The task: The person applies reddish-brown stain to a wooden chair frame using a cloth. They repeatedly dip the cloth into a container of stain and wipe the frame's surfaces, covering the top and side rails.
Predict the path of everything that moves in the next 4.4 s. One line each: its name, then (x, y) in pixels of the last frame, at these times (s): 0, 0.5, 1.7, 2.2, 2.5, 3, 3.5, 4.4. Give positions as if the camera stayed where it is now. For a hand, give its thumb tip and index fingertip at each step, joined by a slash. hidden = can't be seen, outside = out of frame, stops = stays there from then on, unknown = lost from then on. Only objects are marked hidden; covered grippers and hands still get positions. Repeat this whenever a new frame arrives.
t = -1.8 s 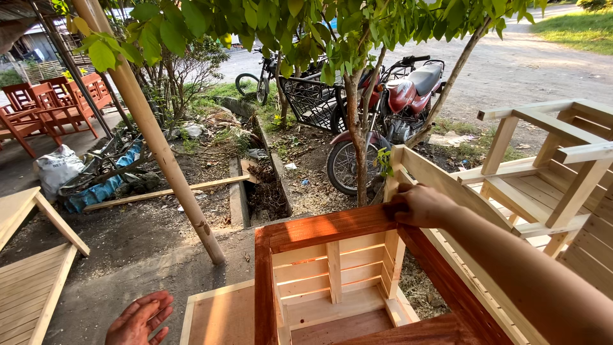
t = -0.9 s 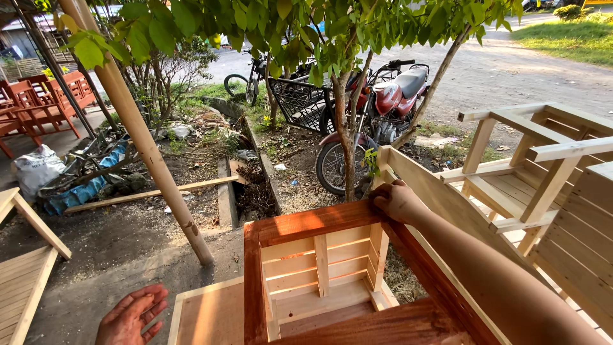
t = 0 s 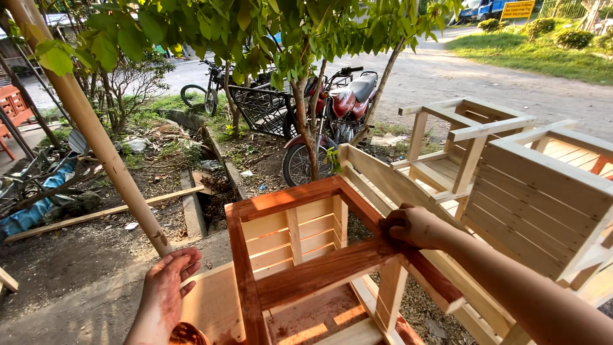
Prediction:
stain-soaked brown cloth: (394, 230) (429, 268) (373, 272) (347, 270) (295, 294) (290, 299) (360, 261) (348, 261)
left hand: (186, 257)/(193, 251) (188, 285)/(192, 276) (223, 284)/(228, 282) (228, 278)/(235, 269) (227, 278)/(234, 277) (209, 278)/(242, 276) (206, 275)/(227, 279) (185, 272)/(208, 264)
right hand: (393, 232)/(385, 222) (425, 271)/(414, 256) (392, 255)/(393, 248) (353, 261)/(367, 265) (291, 287)/(301, 281) (294, 280)/(305, 276) (382, 250)/(382, 254) (364, 243)/(369, 246)

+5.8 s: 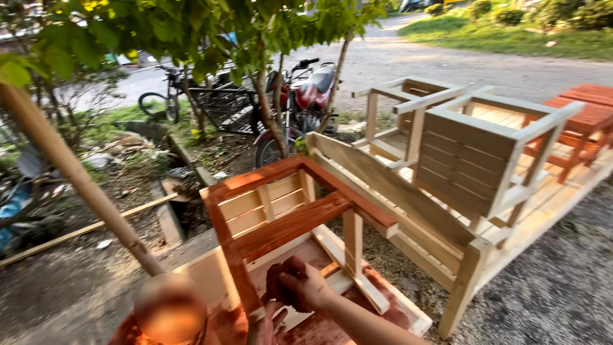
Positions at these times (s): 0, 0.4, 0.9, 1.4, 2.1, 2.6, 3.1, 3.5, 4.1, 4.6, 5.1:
stain-soaked brown cloth: (282, 285) (323, 286) (330, 286) (324, 276) (278, 294) (283, 313) (265, 288) (265, 276) (268, 282) (278, 302) (274, 309)
left hand: (269, 288)/(278, 287) (318, 266)/(301, 248) (307, 248)/(303, 246) (305, 254)/(303, 246) (216, 271)/(237, 264) (213, 271)/(237, 269) (216, 265)/(242, 260) (217, 258)/(241, 259) (221, 253)/(242, 253) (226, 258)/(236, 256) (220, 265)/(240, 259)
right hand: (282, 277)/(282, 271) (310, 254)/(313, 245) (339, 250)/(325, 255) (328, 246)/(312, 250) (280, 271)/(257, 273) (289, 304)/(286, 323) (250, 239)/(231, 272) (250, 217)/(254, 230) (248, 223)/(253, 235) (271, 252)/(259, 270) (265, 249)/(242, 265)

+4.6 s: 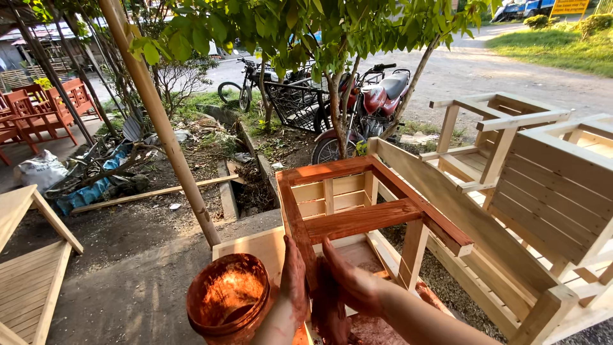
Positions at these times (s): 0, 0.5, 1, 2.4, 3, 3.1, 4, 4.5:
stain-soaked brown cloth: (327, 292) (321, 298) (329, 291) (290, 272) (347, 286) (351, 272) (359, 254) (322, 190)
left hand: (287, 239)/(292, 240) (281, 243)/(295, 244) (278, 242)/(285, 244) (244, 238)/(273, 243) (305, 269)/(293, 241) (332, 287)/(313, 248) (347, 232)/(357, 233) (260, 232)/(260, 219)
right hand: (329, 243)/(312, 258) (323, 239)/(297, 250) (323, 304)/(313, 279) (301, 310)/(295, 279) (354, 242)/(342, 243) (363, 226)/(341, 230) (378, 242)/(357, 247) (322, 168)/(325, 165)

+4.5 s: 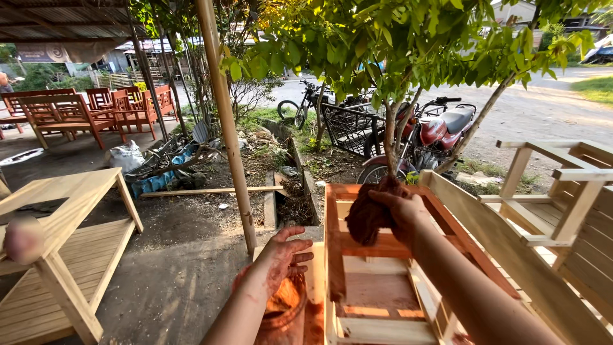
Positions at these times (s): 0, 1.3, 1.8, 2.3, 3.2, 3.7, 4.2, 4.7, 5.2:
stain-soaked brown cloth: (370, 213) (342, 202) (332, 221) (323, 254) (346, 340) (448, 293) (471, 216) (428, 193) (423, 207)
left hand: (304, 241)/(304, 230) (310, 225)/(316, 229) (298, 218)/(303, 220) (298, 223)/(303, 224) (292, 235)/(297, 242) (309, 225)/(302, 234) (346, 206)/(331, 205) (330, 221)/(337, 206) (342, 207)/(337, 205)
right hand: (373, 191)/(376, 188) (334, 212)/(335, 201) (323, 234)/(328, 222) (315, 270)/(319, 253) outside/(331, 332) (452, 269)/(441, 266) (475, 194)/(471, 190) (424, 184)/(429, 171) (423, 212)/(414, 195)

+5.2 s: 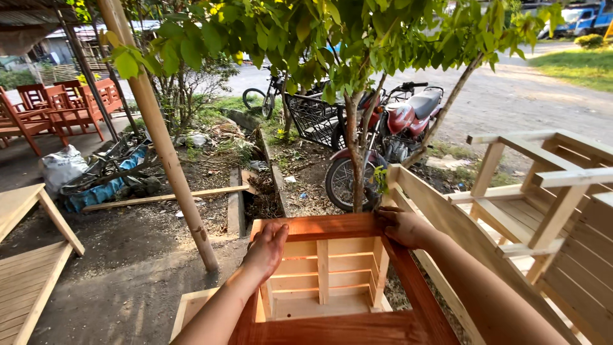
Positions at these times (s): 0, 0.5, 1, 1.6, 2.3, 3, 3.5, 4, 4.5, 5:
stain-soaked brown cloth: (387, 223) (406, 262) (446, 333) outside (269, 304) (357, 302) (408, 296) (427, 297) (472, 282) (283, 294)
left hand: (290, 233)/(286, 228) (321, 245)/(314, 245) (320, 276)/(310, 274) (250, 265)/(246, 266) (236, 270)/(244, 277) (231, 268)/(242, 265) (247, 258)/(258, 254) (230, 268)/(243, 266) (252, 250)/(263, 250) (216, 268)/(229, 263)
right hand: (387, 230)/(377, 208) (407, 271)/(396, 249) (439, 344)/(425, 309) outside/(447, 319) (245, 307)/(261, 290) (343, 303)/(346, 277) (396, 299)/(389, 275) (420, 307)/(406, 287) (454, 272)/(447, 256) (273, 306)/(268, 269)

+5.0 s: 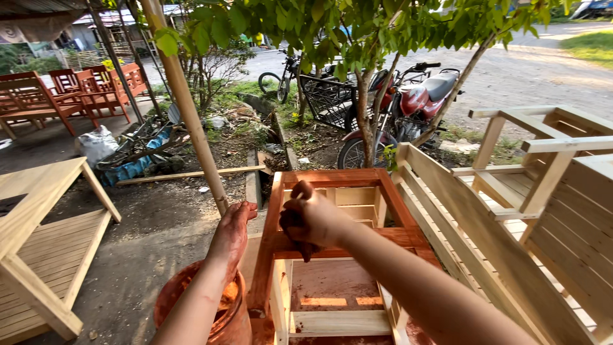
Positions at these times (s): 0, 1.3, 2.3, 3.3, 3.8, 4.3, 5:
stain-soaked brown cloth: (298, 227) (414, 235) (287, 240) (364, 243) (399, 242) (463, 242) (296, 238)
left hand: (245, 208)/(254, 208) (249, 206)/(262, 209) (235, 214)/(249, 217) (248, 209)/(263, 215) (265, 205)/(280, 210) (257, 206)/(272, 212) (250, 204)/(265, 209)
right hand: (290, 234)/(286, 209) (401, 239)/(411, 231) (278, 229)/(276, 214) (351, 239)/(352, 228) (393, 239)/(396, 236) (443, 233)/(452, 232) (281, 228)/(284, 223)

